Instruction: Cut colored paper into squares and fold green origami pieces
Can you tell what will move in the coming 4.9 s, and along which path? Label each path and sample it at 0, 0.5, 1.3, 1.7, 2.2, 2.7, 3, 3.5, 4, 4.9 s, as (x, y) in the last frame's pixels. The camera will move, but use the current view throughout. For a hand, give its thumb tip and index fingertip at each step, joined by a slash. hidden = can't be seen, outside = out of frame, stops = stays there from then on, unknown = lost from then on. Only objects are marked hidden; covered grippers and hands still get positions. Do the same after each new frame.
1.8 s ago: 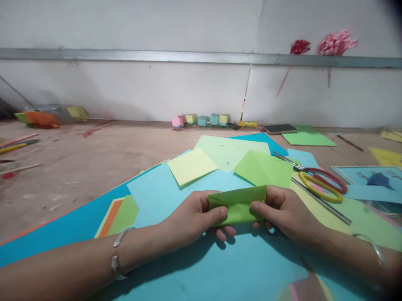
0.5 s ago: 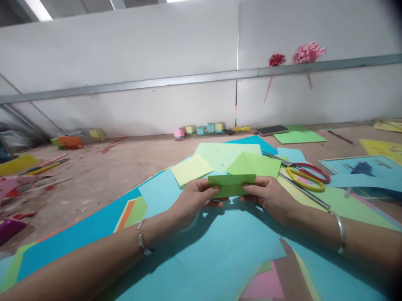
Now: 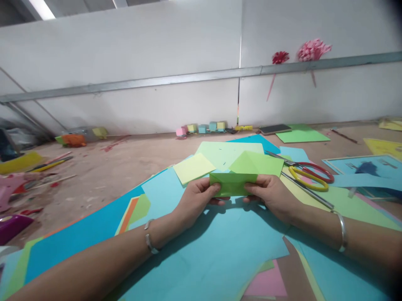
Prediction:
folded green origami paper: (233, 185) (233, 183) (227, 188) (222, 187) (233, 199) (233, 202) (234, 192) (238, 184) (234, 198) (240, 203)
left hand: (225, 185)/(227, 185) (223, 183)/(225, 183) (226, 196)/(238, 177) (223, 191)/(230, 180) (229, 206)/(239, 182) (230, 210)/(241, 186) (226, 204)/(227, 194) (227, 192)/(219, 198) (228, 207)/(230, 205) (234, 210)/(236, 210)
right hand: (241, 188)/(236, 182) (241, 189)/(236, 182) (246, 196)/(235, 188) (250, 195)/(234, 195) (253, 199)/(240, 202) (248, 202)/(241, 204) (249, 190)/(247, 193) (248, 173)/(254, 183) (246, 199)/(244, 200) (246, 204)/(251, 208)

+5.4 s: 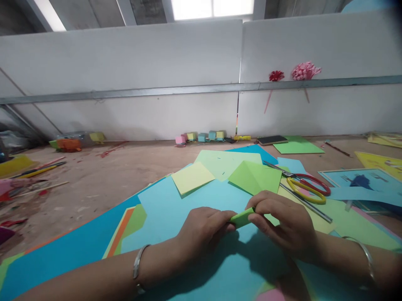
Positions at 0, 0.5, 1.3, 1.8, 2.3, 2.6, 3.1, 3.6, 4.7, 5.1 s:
folded green origami paper: (242, 218) (244, 222) (239, 234) (238, 235) (237, 246) (238, 244) (239, 249) (237, 259) (235, 189) (218, 200)
left hand: (237, 227)/(235, 224) (237, 229)/(235, 233) (245, 237)/(237, 236) (236, 230)/(227, 241) (231, 228)/(234, 233) (232, 230)/(234, 237) (235, 232)/(234, 238) (241, 230)/(229, 244) (237, 217)/(233, 208) (240, 216)/(237, 219)
right hand: (252, 216)/(256, 224) (256, 213)/(263, 230) (250, 235)/(250, 239) (242, 235)/(244, 238) (241, 238)/(244, 240) (244, 235)/(245, 240) (245, 233)/(250, 248) (244, 237)/(248, 251) (248, 188)/(254, 194) (244, 223)/(246, 228)

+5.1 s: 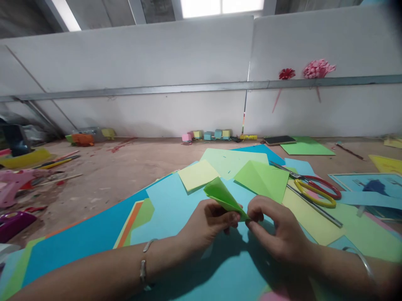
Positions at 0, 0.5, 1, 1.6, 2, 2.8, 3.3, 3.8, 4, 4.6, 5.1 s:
folded green origami paper: (225, 197) (234, 207) (236, 204) (239, 210) (239, 206) (244, 208) (248, 208) (242, 204) stops
left hand: (247, 215)/(243, 218) (255, 233)/(263, 220) (234, 209)/(245, 201) (225, 209)/(243, 190) (225, 208)/(241, 193) (230, 208)/(243, 200) (233, 209)/(244, 204) (232, 204)/(238, 200) (233, 206)/(241, 203) (233, 206)/(241, 208) (234, 206)/(242, 207)
right hand: (250, 221)/(252, 227) (253, 254)/(248, 258) (272, 216)/(260, 215) (266, 215)/(251, 215) (268, 221)/(250, 214) (258, 208)/(251, 210) (259, 201)/(258, 211) (253, 211)/(251, 209) (252, 205)/(252, 206) (254, 202)/(255, 198) (253, 201)/(259, 205)

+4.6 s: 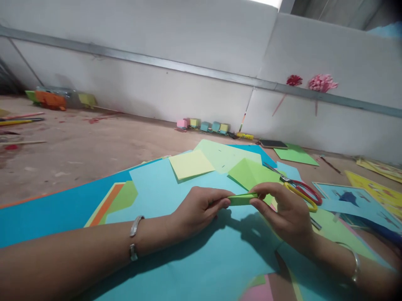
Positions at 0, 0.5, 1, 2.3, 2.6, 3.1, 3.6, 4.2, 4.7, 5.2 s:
folded green origami paper: (241, 200) (241, 200) (239, 207) (238, 210) (234, 204) (238, 203) (244, 205) (248, 222) (233, 243) (233, 259)
left hand: (229, 202)/(235, 204) (231, 201)/(236, 203) (231, 202)/(233, 209) (228, 208)/(232, 213) (225, 201)/(227, 207) (226, 202)/(233, 203) (234, 209)/(239, 206) (237, 219)/(245, 223) (243, 215)/(239, 223) (242, 215)/(232, 221)
right hand: (252, 199)/(254, 196) (251, 198)/(257, 203) (253, 198)/(250, 190) (248, 205)/(246, 207) (256, 185)/(258, 187) (250, 198)/(250, 198) (251, 206)/(248, 209) (256, 223)/(249, 222) (242, 223)/(247, 235) (231, 230)/(249, 245)

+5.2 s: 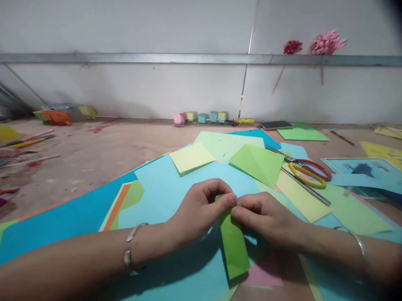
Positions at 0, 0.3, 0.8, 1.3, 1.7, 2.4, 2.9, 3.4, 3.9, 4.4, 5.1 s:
folded green origami paper: (233, 238) (237, 227) (234, 185) (236, 190) (233, 190) (232, 190) (233, 186) (232, 185) (229, 189) (229, 178) (234, 180)
left hand: (239, 198)/(231, 204) (230, 184)/(221, 193) (221, 178)/(214, 176) (217, 187)/(218, 194) (218, 187)/(218, 196) (207, 199)/(207, 205) (216, 181)/(216, 183) (220, 187)/(220, 180) (213, 181)/(218, 175) (213, 171)/(217, 163) (220, 186)/(220, 192)
right hand: (230, 212)/(250, 225) (233, 210)/(257, 221) (251, 177)/(256, 187) (247, 180)/(249, 186) (246, 201)/(250, 210) (251, 191)/(250, 197) (250, 181)/(253, 189) (246, 189)/(244, 186) (245, 188)/(240, 190) (238, 196)/(237, 182) (249, 184)/(241, 180)

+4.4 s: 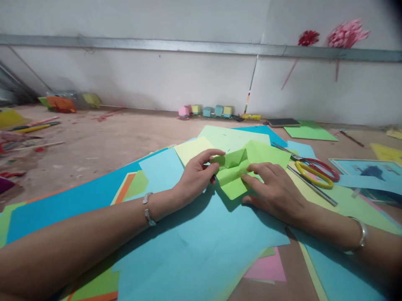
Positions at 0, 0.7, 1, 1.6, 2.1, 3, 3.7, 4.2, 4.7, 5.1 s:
folded green origami paper: (234, 173) (239, 176) (237, 177) (236, 175) (237, 182) (237, 182) (236, 188) (233, 191) (225, 184) (224, 179)
left hand: (219, 165)/(223, 157) (225, 181)/(225, 186) (225, 186)/(224, 191) (225, 186)/(229, 191) (224, 180)/(230, 180) (226, 182)/(229, 171) (216, 185)/(225, 186) (211, 188)/(222, 191) (247, 198)/(246, 178) (218, 189)/(233, 183)
right hand: (243, 192)/(242, 178) (254, 180)/(246, 176) (251, 185)/(247, 184) (251, 183)/(239, 184) (246, 182)/(248, 185) (246, 184)/(252, 183) (251, 179)/(247, 181) (254, 193)/(242, 186) (253, 199)/(240, 189) (255, 194)/(243, 185)

